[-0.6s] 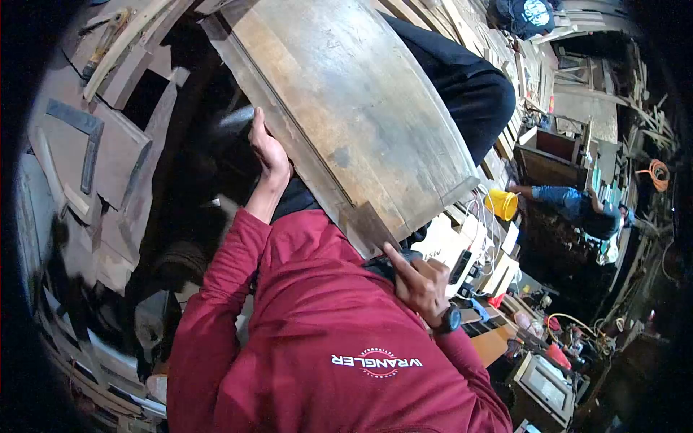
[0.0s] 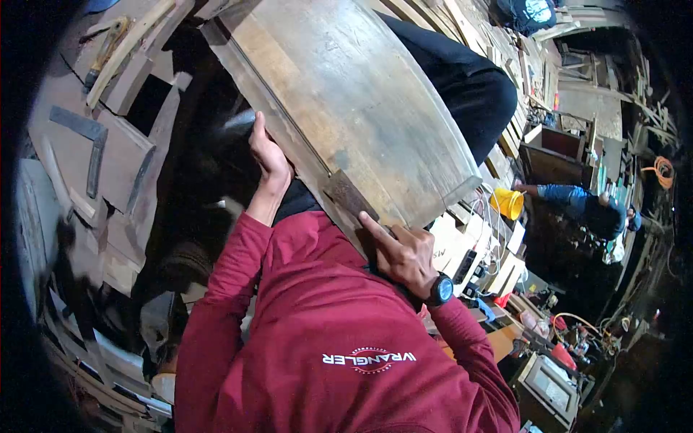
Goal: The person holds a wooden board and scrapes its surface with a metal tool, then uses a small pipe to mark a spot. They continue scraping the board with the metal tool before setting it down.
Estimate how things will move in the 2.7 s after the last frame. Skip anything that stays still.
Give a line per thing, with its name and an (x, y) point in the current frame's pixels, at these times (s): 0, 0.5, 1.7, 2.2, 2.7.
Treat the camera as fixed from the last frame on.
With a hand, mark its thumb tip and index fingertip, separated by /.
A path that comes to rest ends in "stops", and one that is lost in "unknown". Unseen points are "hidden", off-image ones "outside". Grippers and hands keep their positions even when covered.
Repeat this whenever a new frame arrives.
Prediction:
flat metal scraper blade: (355, 204) (362, 206) (374, 225) (374, 216) (380, 213)
right hand: (385, 247)/(367, 215) (388, 251)/(371, 220) (395, 264)/(382, 237) (396, 262)/(382, 230) (405, 244)/(413, 224)

